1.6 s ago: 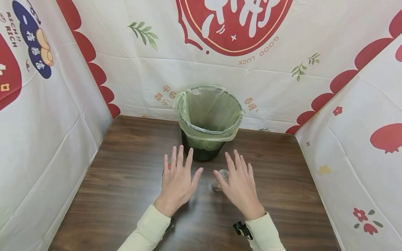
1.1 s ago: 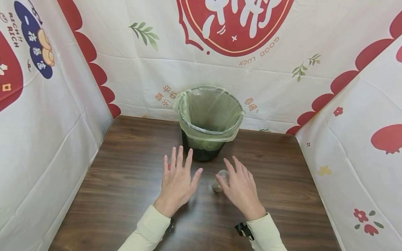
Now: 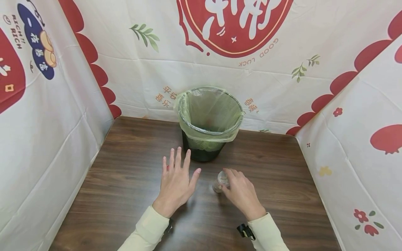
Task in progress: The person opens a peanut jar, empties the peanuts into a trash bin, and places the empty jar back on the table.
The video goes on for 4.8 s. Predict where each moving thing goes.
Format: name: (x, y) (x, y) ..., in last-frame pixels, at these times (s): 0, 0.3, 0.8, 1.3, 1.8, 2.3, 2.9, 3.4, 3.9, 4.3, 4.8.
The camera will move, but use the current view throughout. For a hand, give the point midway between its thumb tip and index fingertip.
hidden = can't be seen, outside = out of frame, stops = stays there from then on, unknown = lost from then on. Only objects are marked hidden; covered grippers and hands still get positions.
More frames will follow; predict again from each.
clear plastic jar: (219, 183) (220, 183) (221, 180) (222, 168) (209, 165) (202, 170) stops
clear plastic lid: (224, 178) (224, 178) (226, 175) (228, 165) (221, 162) (214, 166) stops
right hand: (229, 178) (230, 179) (232, 173) (232, 163) (224, 160) (218, 164) (217, 162) (217, 164) (216, 164) (219, 161) (217, 164)

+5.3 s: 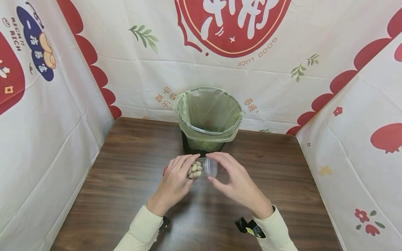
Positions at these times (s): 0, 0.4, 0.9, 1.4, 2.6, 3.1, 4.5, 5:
clear plastic jar: (199, 168) (199, 167) (199, 168) (197, 169) (199, 171) (199, 168) (199, 166) (187, 156)
clear plastic lid: (211, 167) (212, 167) (212, 168) (211, 168) (213, 170) (213, 167) (227, 163) (249, 150)
left hand: (204, 165) (203, 164) (203, 164) (202, 165) (206, 169) (203, 164) (205, 167) (193, 156)
right hand: (214, 167) (215, 165) (214, 167) (214, 168) (214, 170) (217, 164) (228, 162) (252, 149)

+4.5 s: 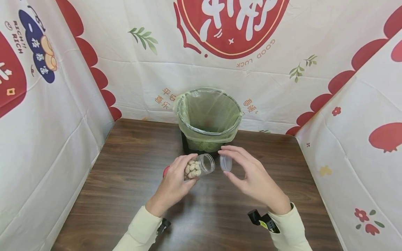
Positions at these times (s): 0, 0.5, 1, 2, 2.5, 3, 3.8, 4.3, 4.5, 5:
clear plastic jar: (199, 167) (186, 156) (178, 152) (177, 153) (173, 150) (171, 145) (170, 128) (174, 112) (181, 107) (192, 92)
clear plastic lid: (225, 162) (248, 150) (264, 142) (265, 167) (265, 174) (265, 178) stops
left hand: (204, 167) (193, 157) (186, 153) (185, 153) (182, 150) (180, 147) (177, 129) (181, 111) (186, 107) (195, 92)
right hand: (227, 162) (251, 149) (267, 141) (271, 166) (271, 173) (271, 176) (272, 150) (260, 119) (253, 109) (246, 98)

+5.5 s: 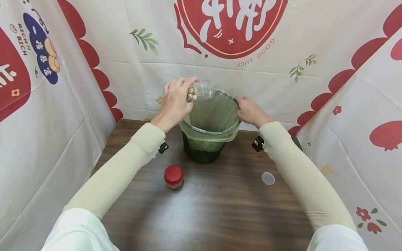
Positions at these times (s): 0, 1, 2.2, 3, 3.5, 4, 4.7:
left hand: (202, 91) (202, 85) (202, 82) (202, 81) (201, 78) (197, 91) (199, 84)

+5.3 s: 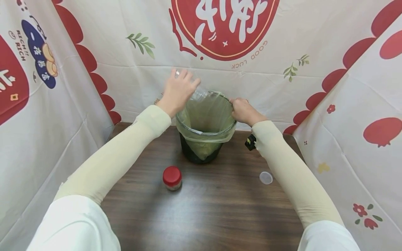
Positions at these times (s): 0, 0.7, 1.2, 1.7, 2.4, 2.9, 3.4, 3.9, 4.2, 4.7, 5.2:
clear plastic jar: (195, 93) (194, 96) (189, 89) (187, 87) (176, 85) (163, 103) (146, 126) (136, 147) (132, 160) (129, 172) (128, 173)
left hand: (198, 86) (195, 93) (192, 84) (189, 80) (175, 82) (167, 104) (154, 125) (145, 147) (140, 161) (137, 171) (135, 173)
right hand: (239, 104) (239, 104) (239, 102) (238, 103) (241, 109) (246, 120) (247, 134) (246, 147) (243, 156) (240, 160) (240, 160)

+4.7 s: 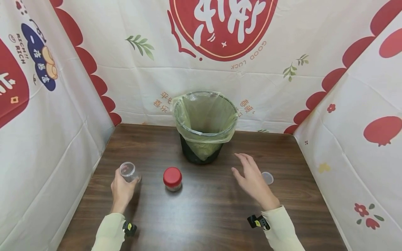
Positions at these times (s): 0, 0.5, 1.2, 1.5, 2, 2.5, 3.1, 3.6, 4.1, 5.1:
jar with red lid: (173, 179) (173, 179) (173, 179) (173, 179) (173, 179) (170, 180) (170, 180) (170, 178) (175, 165) (180, 153)
left hand: (138, 173) (136, 175) (136, 160) (145, 156) (153, 155) (154, 155) (153, 154) (153, 154) (155, 150) (181, 155)
right hand: (240, 161) (240, 161) (228, 154) (210, 157) (180, 167) (167, 179) (170, 180) (172, 177) (180, 164) (188, 151)

